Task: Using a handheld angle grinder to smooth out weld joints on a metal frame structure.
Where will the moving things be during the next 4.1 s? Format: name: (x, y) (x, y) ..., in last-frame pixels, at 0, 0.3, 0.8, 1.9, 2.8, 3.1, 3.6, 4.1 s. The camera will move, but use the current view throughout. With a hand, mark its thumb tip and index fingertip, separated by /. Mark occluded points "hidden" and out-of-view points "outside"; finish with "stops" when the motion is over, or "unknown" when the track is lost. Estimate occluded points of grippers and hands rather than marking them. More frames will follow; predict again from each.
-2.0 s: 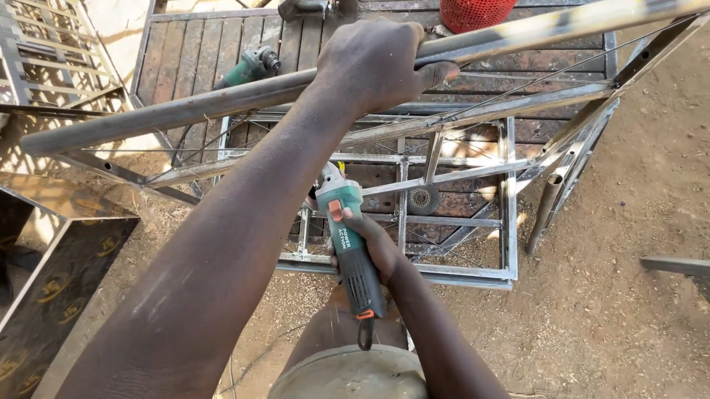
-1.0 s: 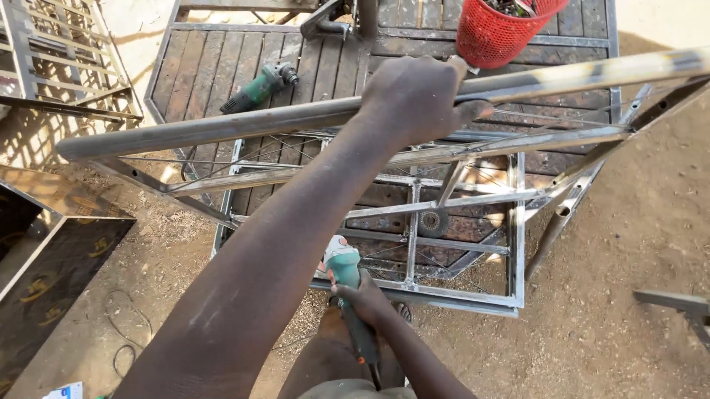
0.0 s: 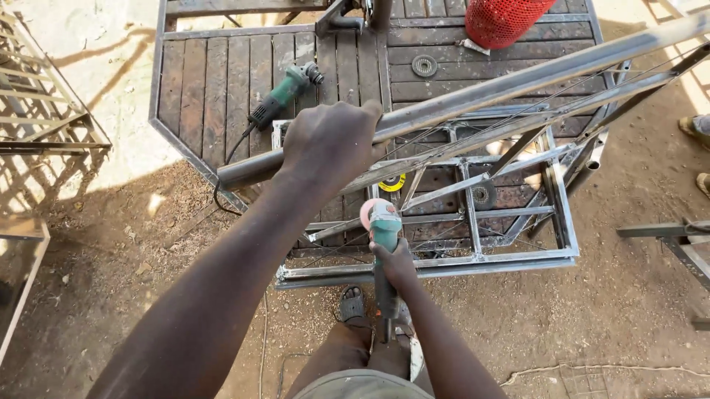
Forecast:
teal angle grinder with pink disc: (385, 253) (380, 251) (376, 248) (367, 269) (347, 264) (344, 261) (364, 302) (360, 299)
welded metal frame with long round tube: (449, 150) (446, 152) (447, 154) (421, 167) (407, 170) (405, 168) (406, 169) (411, 169)
left hand: (381, 149)/(369, 128) (381, 150)/(372, 131) (378, 146)/(375, 128) (378, 142)/(379, 140) (377, 131)/(381, 131) (367, 126)/(379, 125) (368, 133)/(379, 129) (365, 132)/(378, 124)
right hand: (365, 246)/(385, 247) (364, 243)/(383, 244) (361, 239)/(381, 238) (346, 271)/(372, 256) (335, 272)/(351, 260) (336, 270)/(350, 260) (327, 270)/(342, 256) (327, 261)/(342, 250)

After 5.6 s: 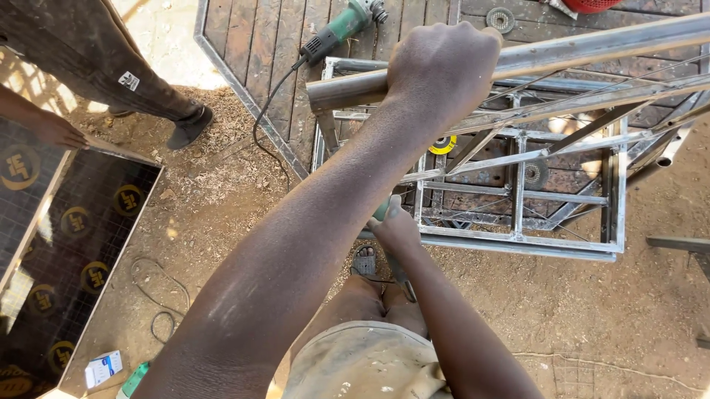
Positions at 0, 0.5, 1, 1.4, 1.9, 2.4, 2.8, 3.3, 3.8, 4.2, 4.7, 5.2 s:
teal angle grinder with pink disc: (382, 216) (424, 218) (439, 221) (450, 251) (534, 233) (501, 237) (481, 247) (509, 240) (514, 239) (523, 229) (490, 235) (501, 241)
welded metal frame with long round tube: (499, 120) (496, 119) (505, 119) (534, 117) (537, 120) (545, 119) (546, 127) (542, 129) (553, 130) (558, 125) (570, 127) (617, 126)
left hand: (463, 64)/(478, 58) (472, 59)/(474, 63) (469, 65)/(476, 67) (506, 79)/(483, 87) (520, 92)/(507, 96) (520, 97)/(514, 97) (517, 93)/(512, 95) (521, 100)/(519, 101) (515, 97)/(513, 97) (517, 96)/(512, 96) (530, 97)/(517, 69) (703, 103)/(616, 75)
right hand: (369, 219)/(386, 211) (408, 215)/(424, 214) (426, 213)/(439, 214) (429, 242)/(440, 237) (507, 226)/(523, 209) (473, 228)/(492, 218) (449, 236)/(473, 212) (471, 226)/(495, 211) (481, 234)/(505, 214) (495, 225)/(517, 206) (471, 242)/(476, 216) (485, 253)/(483, 224)

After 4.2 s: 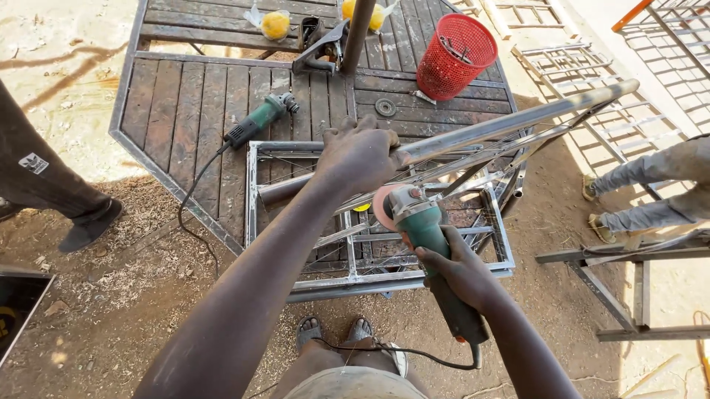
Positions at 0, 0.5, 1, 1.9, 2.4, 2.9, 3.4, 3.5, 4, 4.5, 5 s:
teal angle grinder with pink disc: (433, 253) (409, 262) (419, 266) (424, 254) (422, 255) (425, 255) (464, 254) (483, 246) (504, 239) (538, 220) (546, 226)
welded metal frame with long round tube: (433, 172) (440, 172) (470, 170) (475, 171) (472, 173) (468, 172) (465, 174) (461, 175) stops
left hand: (402, 156)/(399, 157) (409, 155)/(398, 139) (508, 150)/(460, 138) (495, 145)/(442, 131) (495, 145)/(441, 130) (493, 142)/(441, 126) (497, 145)/(446, 127) (498, 147)/(448, 128) (504, 148)/(455, 121) stops
right hand: (411, 253)/(425, 237) (396, 270)/(397, 251) (409, 277)/(404, 256) (423, 274)/(411, 248) (421, 275)/(410, 245) (423, 276)/(416, 249) (461, 275)/(455, 254) (479, 264)/(472, 245) (501, 241)/(487, 228) (532, 217)/(525, 212) (543, 224)/(537, 223)

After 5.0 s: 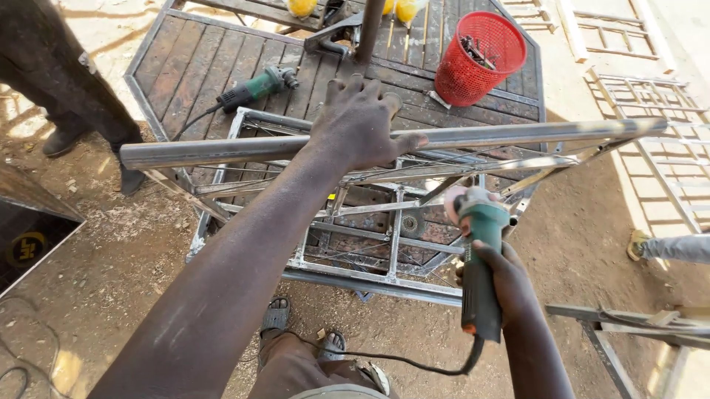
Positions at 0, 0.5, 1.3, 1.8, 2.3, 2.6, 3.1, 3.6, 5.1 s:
teal angle grinder with pink disc: (481, 253) (488, 289) (519, 330) (583, 264) (585, 248) (566, 243) (566, 240) (518, 247) (592, 289)
welded metal frame with long round tube: (383, 175) (389, 175) (383, 159) (436, 183) (425, 183) (421, 173) (406, 170) (393, 170) (404, 170)
left hand: (426, 144)/(392, 113) (412, 168)/(391, 132) (377, 135)/(368, 122) (507, 158)/(459, 150) (508, 158)/(460, 147) (511, 155)/(460, 147) (510, 152)/(461, 143) (511, 150)/(464, 138) (502, 169)/(456, 151)
right hand: (475, 249)/(475, 247) (477, 283)/(485, 281) (518, 319)/(517, 315) (572, 253)/(573, 255) (577, 235)/(575, 237) (554, 229)/(553, 231) (556, 227)/(555, 230) (505, 237)/(508, 233) (591, 283)/(586, 275)

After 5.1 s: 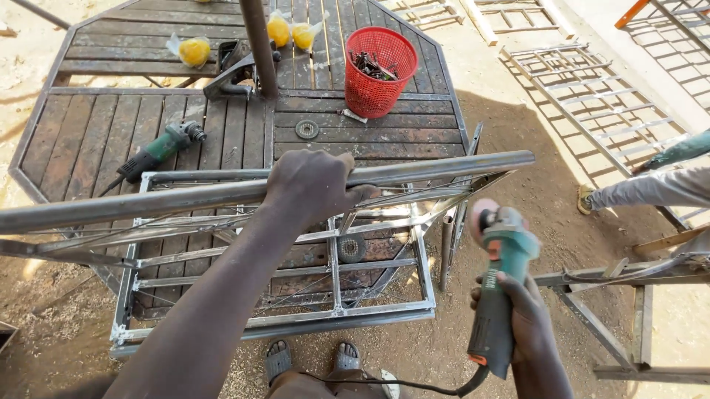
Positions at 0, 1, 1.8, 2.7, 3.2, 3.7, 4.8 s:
teal angle grinder with pink disc: (503, 283) (532, 318) (467, 348) (457, 341) (457, 340) (458, 334) (471, 337)
welded metal frame with long round tube: (283, 216) (286, 178) (291, 260) (304, 258) stops
left hand: (378, 191)/(335, 182) (328, 179)/(308, 169) (333, 328)/(327, 316) (342, 325)/(342, 327) stops
right hand: (498, 278)/(497, 268) (533, 315)/(521, 303) (477, 336)/(460, 329) (464, 332)/(447, 329) (451, 330)/(453, 333) (466, 326)/(454, 325) (462, 328)/(465, 330)

